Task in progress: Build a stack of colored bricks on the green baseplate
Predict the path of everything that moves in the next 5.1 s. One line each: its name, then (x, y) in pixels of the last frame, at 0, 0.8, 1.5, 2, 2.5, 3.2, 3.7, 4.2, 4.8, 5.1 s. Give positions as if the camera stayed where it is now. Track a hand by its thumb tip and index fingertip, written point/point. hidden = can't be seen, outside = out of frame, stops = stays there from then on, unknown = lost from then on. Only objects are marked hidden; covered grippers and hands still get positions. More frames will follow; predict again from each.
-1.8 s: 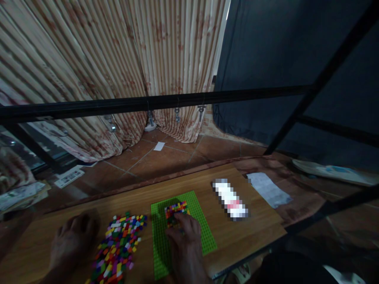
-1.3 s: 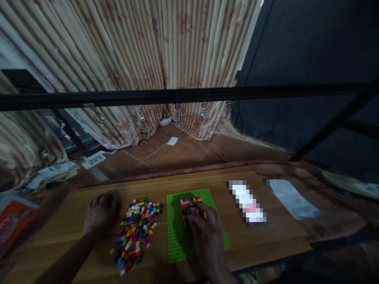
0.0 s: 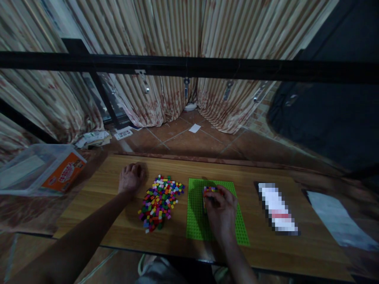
small toy brick: hidden hidden hidden hidden (161, 226) (212, 203) (213, 198) (212, 194) hidden hidden
right hand: (209, 197)/(207, 195) (213, 194)/(213, 189) (208, 195)/(209, 192) (161, 230)/(157, 229) (163, 226)/(160, 229) (216, 205)/(212, 201) (217, 200)/(212, 199) (215, 194)/(220, 187) (215, 196)/(219, 188) (207, 206)/(207, 196)

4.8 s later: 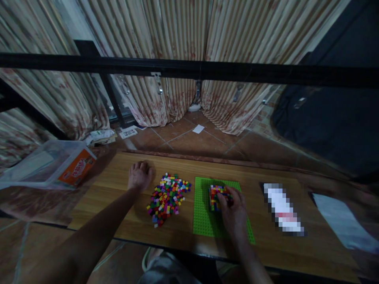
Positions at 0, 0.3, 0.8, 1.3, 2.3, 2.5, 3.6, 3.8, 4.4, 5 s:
small toy brick: hidden hidden (174, 213) (185, 212) (213, 199) (213, 198) hidden hidden hidden hidden
small toy brick: hidden hidden hidden hidden hidden hidden hidden hidden (184, 200) (212, 198)
right hand: (221, 194)/(225, 187) (214, 203)/(214, 194) (177, 213)/(177, 212) (186, 214)/(183, 215) (216, 198)/(213, 199) (216, 198)/(213, 198) (215, 206)/(210, 199) (197, 207)/(191, 201) (186, 199)/(181, 201) (215, 199)/(211, 197)

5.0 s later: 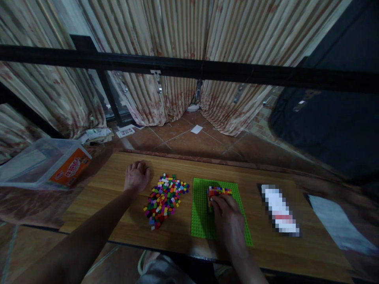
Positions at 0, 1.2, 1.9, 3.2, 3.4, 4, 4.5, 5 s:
small yellow brick: hidden hidden hidden (192, 217) (209, 211) (237, 207) (234, 204) (232, 204)
right hand: (214, 201)/(210, 199) (217, 202)/(211, 198) (217, 206)/(210, 199) (196, 216)/(190, 214) (212, 214)/(208, 211) (240, 209)/(238, 209) (236, 204)/(233, 206) (235, 205)/(230, 207)

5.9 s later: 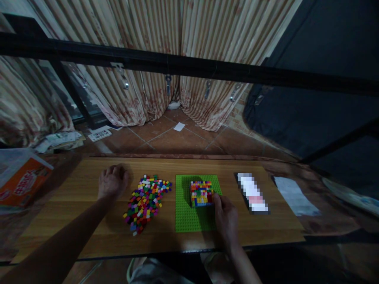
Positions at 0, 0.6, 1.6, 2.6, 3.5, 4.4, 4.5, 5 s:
small dark brick: hidden hidden hidden (169, 188) (210, 196) stops
right hand: (216, 195)/(211, 198) (215, 193)/(210, 197) (214, 193)/(210, 197) (173, 192)/(169, 191) (213, 201)/(209, 198) (211, 196)/(211, 192) stops

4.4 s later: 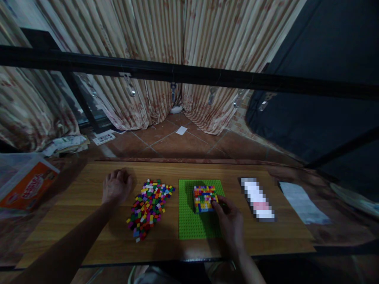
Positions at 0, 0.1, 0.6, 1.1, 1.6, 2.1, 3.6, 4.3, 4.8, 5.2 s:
small orange brick: hidden hidden hidden hidden hidden hidden (212, 206) (215, 202) (212, 198) hidden
right hand: (215, 201)/(216, 197) (214, 201)/(215, 197) (214, 202)/(215, 199) (184, 217)/(177, 209) (173, 200)/(164, 188) (173, 222)/(164, 207) (214, 210)/(211, 204) (216, 204)/(216, 197) (213, 198)/(216, 192) (212, 198)/(213, 193)

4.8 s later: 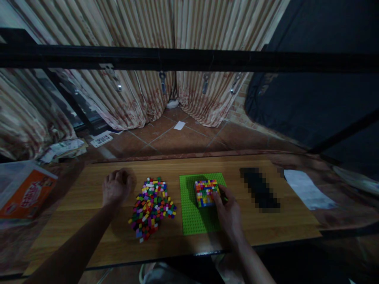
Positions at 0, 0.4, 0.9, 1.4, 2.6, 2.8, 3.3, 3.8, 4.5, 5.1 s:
small toy brick: hidden hidden hidden hidden hidden hidden hidden hidden (170, 215) (201, 208)
right hand: (215, 192)/(218, 185) (214, 192)/(216, 186) (190, 218)/(186, 215) (177, 209)/(171, 208) (213, 197)/(210, 195) (213, 195)/(211, 193) (212, 195)/(212, 191) (204, 218)/(200, 213) (173, 219)/(169, 220) (205, 211)/(201, 209)

